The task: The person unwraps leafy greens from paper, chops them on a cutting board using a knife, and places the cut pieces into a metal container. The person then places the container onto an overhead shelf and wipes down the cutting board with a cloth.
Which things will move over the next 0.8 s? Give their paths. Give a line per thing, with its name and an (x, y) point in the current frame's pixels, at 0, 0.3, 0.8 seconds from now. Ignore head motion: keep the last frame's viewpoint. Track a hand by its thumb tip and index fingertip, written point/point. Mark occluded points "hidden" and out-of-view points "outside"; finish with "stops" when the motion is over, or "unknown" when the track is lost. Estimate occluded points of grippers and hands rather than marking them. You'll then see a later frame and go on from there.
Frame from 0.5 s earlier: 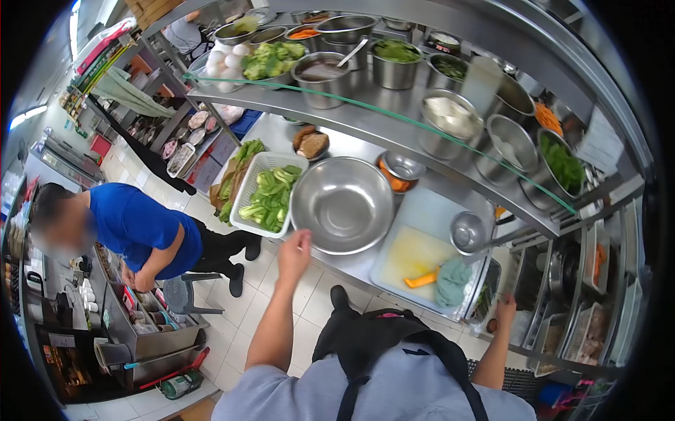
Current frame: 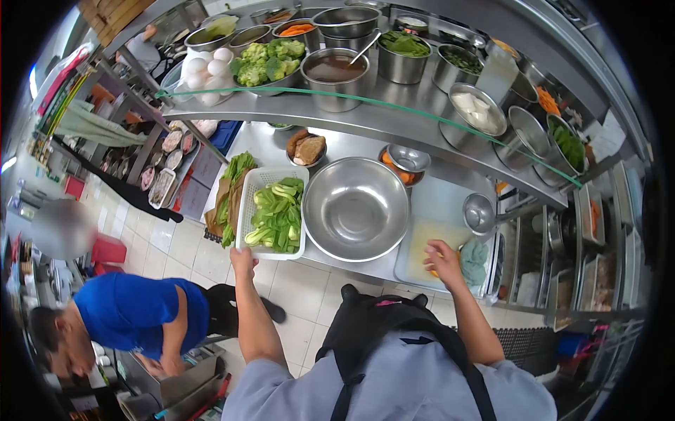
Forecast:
white plastic basket of bok choy: (272, 213) (257, 231) (224, 242)
left hand: (247, 245)/(244, 243) (218, 264)/(211, 257) (177, 277)/(172, 268)
right hand: (429, 249)/(428, 244) (389, 240)/(401, 228) (458, 223)/(471, 220)

